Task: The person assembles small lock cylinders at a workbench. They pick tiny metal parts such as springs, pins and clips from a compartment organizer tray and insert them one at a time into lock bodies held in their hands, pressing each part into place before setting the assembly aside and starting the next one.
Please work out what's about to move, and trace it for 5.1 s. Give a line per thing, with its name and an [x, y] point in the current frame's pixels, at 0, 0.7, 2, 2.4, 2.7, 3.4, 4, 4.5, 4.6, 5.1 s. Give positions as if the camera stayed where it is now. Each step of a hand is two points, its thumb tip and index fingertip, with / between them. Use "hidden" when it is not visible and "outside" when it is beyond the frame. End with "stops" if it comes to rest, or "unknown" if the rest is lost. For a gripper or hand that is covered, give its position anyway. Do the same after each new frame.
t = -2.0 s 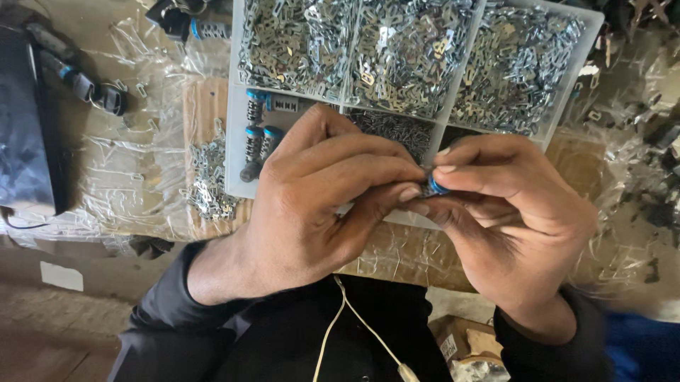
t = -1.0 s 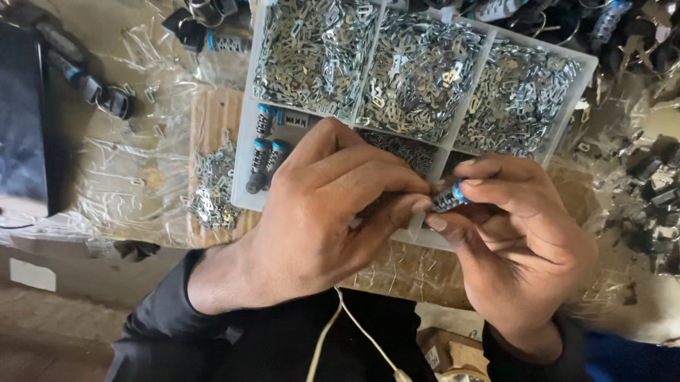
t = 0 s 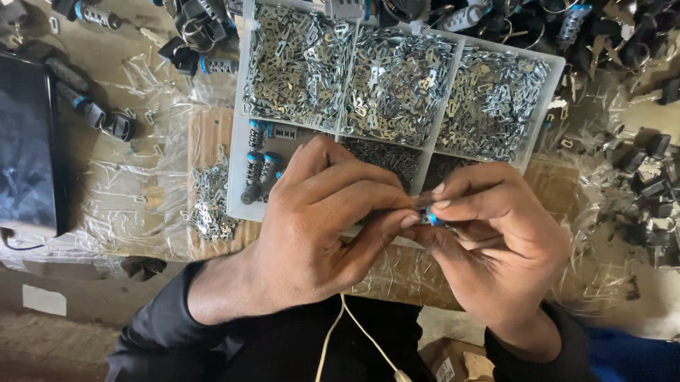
lock cylinder with blue cap: [429, 216] [440, 191] [446, 196] [502, 375] outside [444, 374] [539, 335] [479, 368] [445, 370] [333, 338]
pair of black-headed keys on a ring: hidden hidden hidden hidden hidden hidden hidden hidden [333, 320] [270, 304]
left hand: [410, 219]/[403, 201] [398, 204]/[395, 187] [377, 220]/[391, 198] [430, 341]/[465, 336] outside outside [423, 321]/[459, 302] [360, 323]/[390, 305] [347, 325]/[372, 305] [255, 274]/[242, 234]
right hand: [417, 224]/[444, 205] [436, 213]/[456, 179] [433, 213]/[454, 169] outside/[524, 377] outside/[416, 381] [429, 381]/[460, 368] [519, 345]/[565, 338] outside/[500, 363] outside/[462, 366] [329, 366]/[345, 320]

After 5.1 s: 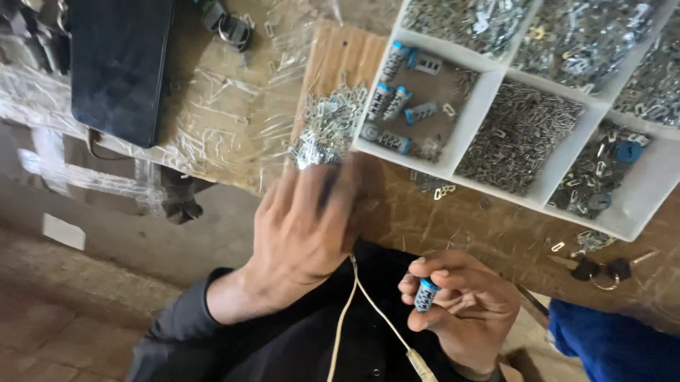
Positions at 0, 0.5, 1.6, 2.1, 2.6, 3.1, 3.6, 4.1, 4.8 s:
lock cylinder with blue cap: [425, 295] [406, 293] [425, 306] [461, 302] [424, 300] [475, 311] [476, 318] [470, 304] [368, 310]
pair of black-headed keys on a ring: [365, 247] [298, 217] [334, 246] hidden hidden hidden hidden hidden hidden
left hand: [347, 214]/[354, 163] [341, 222]/[339, 177] [353, 264]/[376, 229] [459, 302]/[482, 297] [420, 308]/[425, 286] [427, 263]/[445, 220] [389, 272]/[416, 263] [453, 324]/[474, 314] [367, 310]/[373, 290]
right hand: [416, 323]/[444, 277] [396, 315]/[420, 275] [415, 326]/[439, 297] [447, 324]/[475, 291] [421, 325]/[441, 296] [458, 329]/[490, 301] [466, 338]/[494, 303] [462, 323]/[478, 293] [369, 313]/[373, 286]

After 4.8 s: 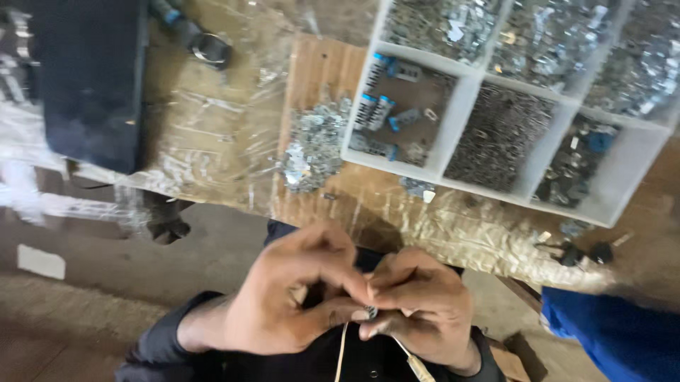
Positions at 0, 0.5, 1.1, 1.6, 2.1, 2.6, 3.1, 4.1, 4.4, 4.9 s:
lock cylinder with blue cap: [370, 311] [441, 308] [492, 311] [417, 294] [438, 294] [475, 309] [479, 297] [475, 286] [460, 291] [508, 311]
left hand: [370, 312]/[374, 292] [321, 254]/[333, 243] [482, 311]/[510, 308] [432, 298]/[444, 296] [407, 268]/[427, 238] [372, 267]/[393, 252] [381, 273]/[401, 259] [464, 296]/[487, 286] [452, 312]/[451, 287] [443, 238]/[476, 214]
right hand: [371, 314]/[373, 287] [436, 330]/[451, 293] [481, 329]/[502, 294] [419, 312]/[425, 278] [433, 317]/[442, 278] [462, 329]/[487, 293] [470, 315]/[491, 283] [465, 312]/[485, 275] [454, 314]/[465, 285] [503, 330]/[520, 296]

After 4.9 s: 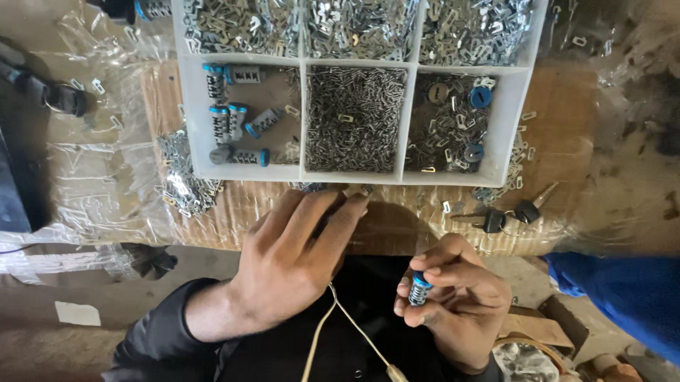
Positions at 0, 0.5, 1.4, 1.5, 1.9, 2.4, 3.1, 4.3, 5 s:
lock cylinder with blue cap: [419, 289] [410, 288] [392, 292] [391, 293] [396, 286] [434, 280] [443, 283] [389, 281] [401, 274]
left hand: [338, 226]/[357, 195] [340, 223]/[356, 191] [334, 254]/[346, 225] [335, 251]/[344, 228] [320, 236]/[305, 234] [309, 242]/[315, 229] [338, 232]/[360, 192] [307, 255]/[307, 239] [379, 299]/[406, 293]
right hand: [416, 309]/[428, 271] [402, 306]/[419, 273] [387, 315]/[400, 283] [386, 315]/[399, 281] [388, 306]/[402, 271] [424, 300]/[447, 266] [436, 303]/[456, 274] [381, 303]/[395, 264] [393, 315]/[408, 270]

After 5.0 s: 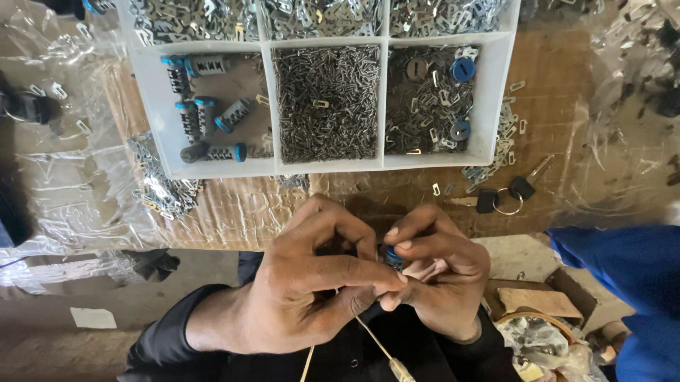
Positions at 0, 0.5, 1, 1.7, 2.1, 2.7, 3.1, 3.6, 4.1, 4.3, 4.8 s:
lock cylinder with blue cap: [393, 260] [387, 259] [371, 304] [359, 256] [347, 263] [353, 279] [410, 273] [374, 263] [366, 245] [361, 247] [356, 233]
left hand: [369, 287]/[395, 279] [366, 283]/[386, 278] [359, 319]/[365, 316] [235, 227]/[203, 182] [249, 237]/[209, 189] [282, 288]/[288, 274] [393, 283]/[395, 280] [355, 282]/[355, 272] [341, 285]/[347, 266] [326, 306]/[343, 272] [329, 316]/[342, 254]
right hand: [387, 302]/[400, 255] [379, 297]/[391, 249] [375, 325]/[377, 290] [364, 284]/[365, 239] [352, 286]/[356, 247] [352, 303]/[362, 262] [403, 300]/[418, 258] [372, 288]/[380, 246] [359, 281]/[367, 236] [362, 273]/[366, 232] [355, 262]/[353, 215]

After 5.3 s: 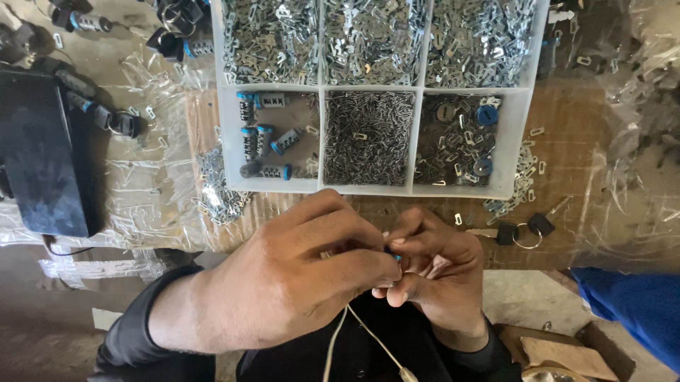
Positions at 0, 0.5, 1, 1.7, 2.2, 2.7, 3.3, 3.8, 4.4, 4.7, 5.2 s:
lock cylinder with blue cap: [396, 260] [399, 264] [381, 271] [475, 318] [436, 303] [402, 320] [519, 311] hidden hidden hidden hidden
pair of black-headed keys on a ring: hidden hidden hidden hidden hidden hidden [486, 309] [410, 315] [332, 321] hidden hidden
left hand: [371, 288]/[386, 273] [345, 248]/[342, 232] [364, 283]/[374, 272] [447, 279]/[457, 241] [355, 274]/[360, 270] [384, 331]/[415, 303] [454, 292]/[466, 268] [346, 269]/[350, 263] [350, 328]/[359, 319] unknown
right hand: [397, 296]/[397, 244] [400, 291]/[407, 244] [382, 296]/[389, 260] [480, 349]/[485, 305] [434, 330]/[448, 279] [402, 345]/[406, 309] [525, 328]/[524, 304] [342, 300]/[337, 273] [383, 316]/[391, 302] [427, 311]/[458, 260] [402, 149]/[392, 102]

